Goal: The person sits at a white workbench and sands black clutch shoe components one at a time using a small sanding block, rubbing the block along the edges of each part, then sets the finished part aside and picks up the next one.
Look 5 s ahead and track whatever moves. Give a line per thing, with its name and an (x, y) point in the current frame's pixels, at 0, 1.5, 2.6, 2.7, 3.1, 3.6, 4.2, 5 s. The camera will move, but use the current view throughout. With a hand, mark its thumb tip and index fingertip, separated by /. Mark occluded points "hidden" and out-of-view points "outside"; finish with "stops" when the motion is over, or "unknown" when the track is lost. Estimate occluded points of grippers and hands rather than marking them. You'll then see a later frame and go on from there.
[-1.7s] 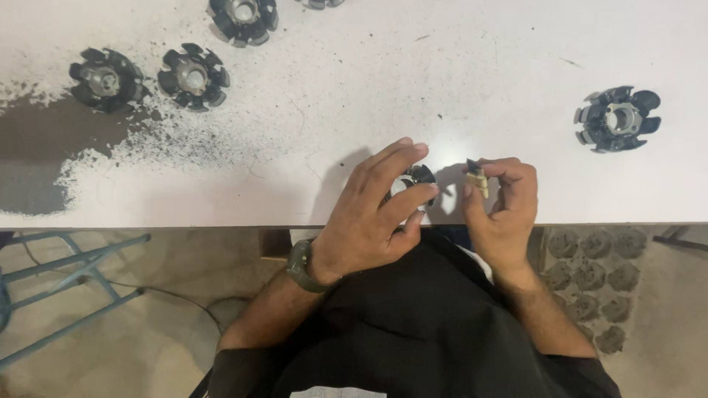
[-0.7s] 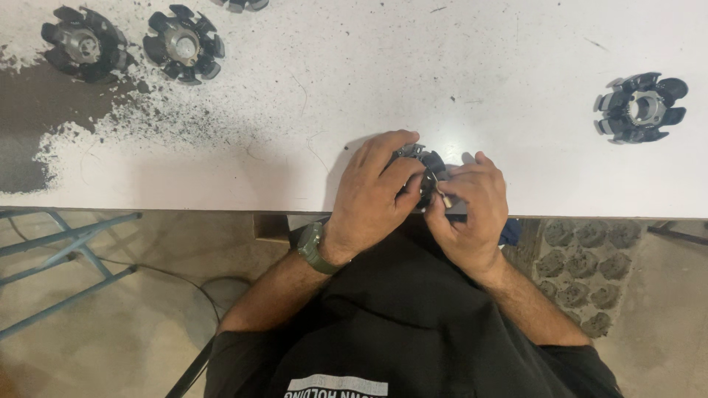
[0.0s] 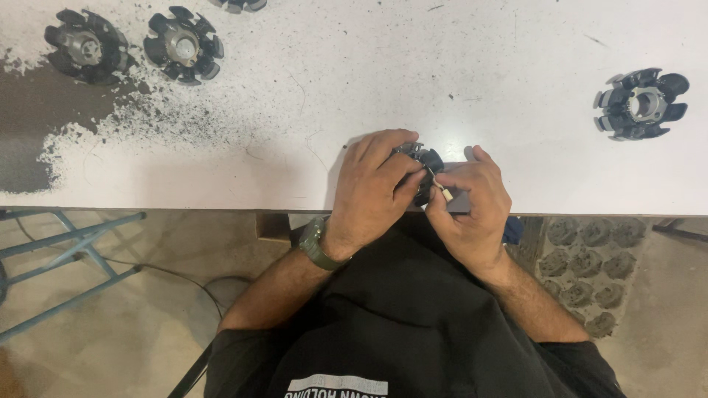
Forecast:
small sanding block: (444, 191) (460, 176) (439, 184) (433, 190) (426, 180) (425, 179) stops
left hand: (421, 175)/(415, 168) (401, 152)/(388, 119) (409, 166)/(410, 154) (407, 163)/(406, 155) (404, 172)/(403, 164) (403, 171)/(400, 164) (397, 177)/(397, 168) (397, 177)/(395, 169)
right hand: (433, 187)/(443, 178) (456, 177)/(467, 173) (433, 182)/(441, 177) (430, 190)/(437, 187) (429, 187)/(435, 182) (427, 187)/(435, 182) (423, 188)/(432, 184) (425, 188)/(431, 191)

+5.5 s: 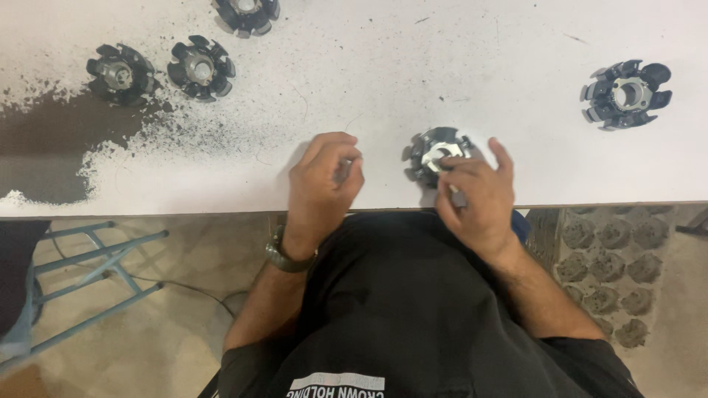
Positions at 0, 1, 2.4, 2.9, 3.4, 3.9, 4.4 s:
small sanding block: (441, 167) (498, 143) (439, 167) (438, 163) (440, 171) (433, 179) (431, 177)
black clutch shoe component: (439, 157) (556, 107) stops
black clutch shoe component: hidden outside (399, 163) (395, 166) (400, 166) stops
left hand: (355, 160)/(353, 158) outside (407, 167)/(401, 150) (360, 184)/(359, 179) (405, 165)/(410, 150) (406, 169)/(406, 157) (405, 173)/(402, 164)
right hand: (442, 180)/(445, 176) (500, 152)/(507, 144) (427, 167)/(435, 155) (426, 162)/(434, 151) (435, 175)/(447, 162) (426, 181)/(434, 171) (428, 181)/(430, 172)

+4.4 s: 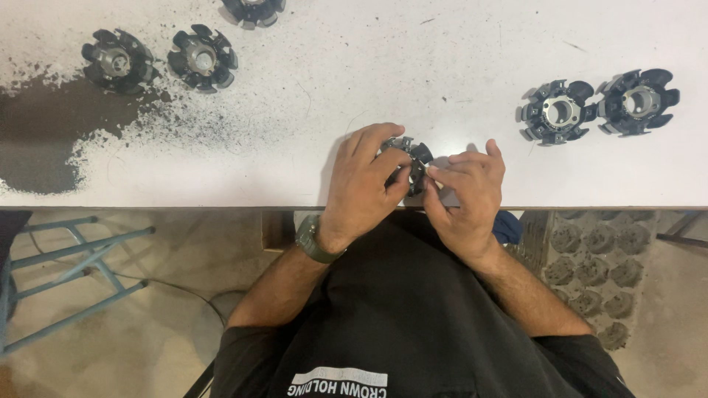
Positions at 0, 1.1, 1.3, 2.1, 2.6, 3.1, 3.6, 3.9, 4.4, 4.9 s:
small sanding block: (433, 177) (438, 184) (436, 182) (435, 180) (427, 171) (446, 170) (437, 162) stops
left hand: (407, 172)/(405, 163) (409, 170)/(407, 161) (409, 171)/(409, 161) (406, 168)/(404, 164) (405, 167)/(404, 161) (376, 143)/(373, 141) (403, 160)/(407, 143) (401, 154)/(397, 143) (397, 151)/(397, 142) (394, 154)/(397, 145)
right hand: (429, 181)/(431, 172) (433, 186)/(442, 180) (431, 184)/(438, 177) (432, 184)/(437, 176) (429, 177)/(431, 174) (438, 170)/(447, 164) (429, 164)/(438, 156) stops

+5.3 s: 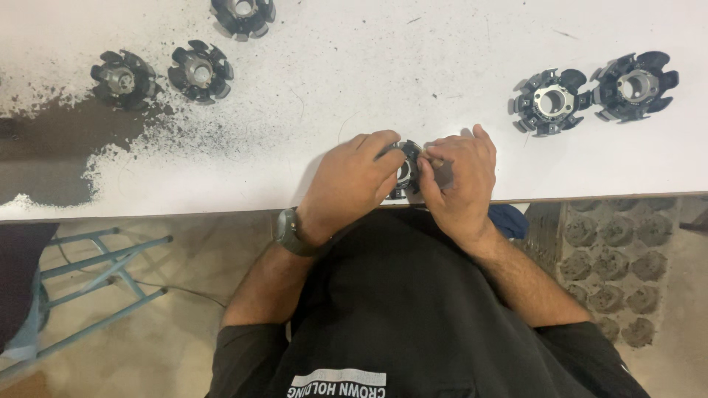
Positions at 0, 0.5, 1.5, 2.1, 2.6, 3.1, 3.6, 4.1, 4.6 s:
small sanding block: (433, 159) (432, 160) (431, 160) (430, 163) (428, 161) (428, 162) (428, 165) (418, 176) (416, 170)
left hand: (395, 172)/(402, 154) (385, 166)/(390, 152) (394, 147)/(390, 144) (385, 162)/(382, 152) (382, 173)/(388, 162) (380, 169)/(383, 161) (384, 159)/(386, 150) (386, 165)/(385, 155) (384, 166)/(385, 157)
right hand: (424, 159)/(432, 152) (422, 162)/(431, 152) (422, 161)/(430, 151) (420, 162)/(429, 153) (419, 162)/(428, 151) (418, 163)/(427, 154) (421, 167)/(429, 156) (415, 176)/(418, 169) (415, 171)/(418, 164)

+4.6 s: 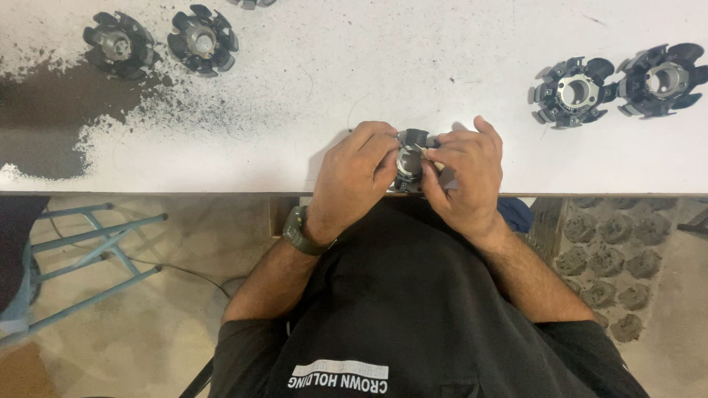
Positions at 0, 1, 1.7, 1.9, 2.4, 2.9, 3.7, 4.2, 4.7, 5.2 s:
small sanding block: (427, 158) (428, 157) (421, 151) (421, 153) (436, 170) (428, 163) (419, 159) (422, 154) (538, 113) (589, 81)
black clutch shoe component: (406, 160) (408, 162) (416, 163) (417, 164) (415, 163) (412, 163) (413, 166) (413, 163) (516, 116) (560, 89)
black clutch shoe component: (251, 2) (251, 2) (251, 2) (251, 2) (251, 2) (251, 2) (251, 2) (251, 2) (251, 2) outside
left hand: (394, 152)/(395, 143) (394, 169)/(396, 157) (402, 169)/(406, 155) (403, 172)/(404, 161) (399, 149)/(396, 140) (395, 157)/(397, 144) (394, 161)/(399, 147) (397, 156)/(397, 147) (272, 115)/(263, 95) outside
right hand: (425, 159)/(429, 152) (426, 160)/(432, 151) (423, 162)/(429, 152) (421, 162)/(429, 152) (431, 169)/(439, 164) (428, 163)/(432, 159) (423, 169)/(429, 165) (424, 162)/(427, 158) (532, 119)/(545, 113) (584, 95)/(597, 90)

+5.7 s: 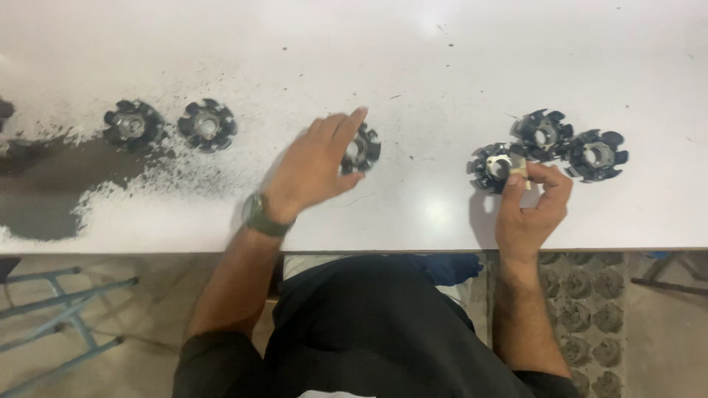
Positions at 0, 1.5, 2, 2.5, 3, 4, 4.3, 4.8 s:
small sanding block: (519, 170) (413, 219) (411, 224) (411, 235) stops
black clutch shoe component: (353, 148) (383, 215) (376, 218) stops
left hand: (357, 177)/(356, 110) (386, 215)/(378, 212) (385, 238)/(378, 222) (386, 227)/(381, 216) (382, 227)/(381, 219) (385, 235)/(383, 226) (389, 224)/(383, 219) (386, 227)/(380, 217)
right hand: (516, 174)/(529, 168) (408, 221)/(414, 212) (410, 226)/(417, 213) (405, 235)/(411, 225) stops

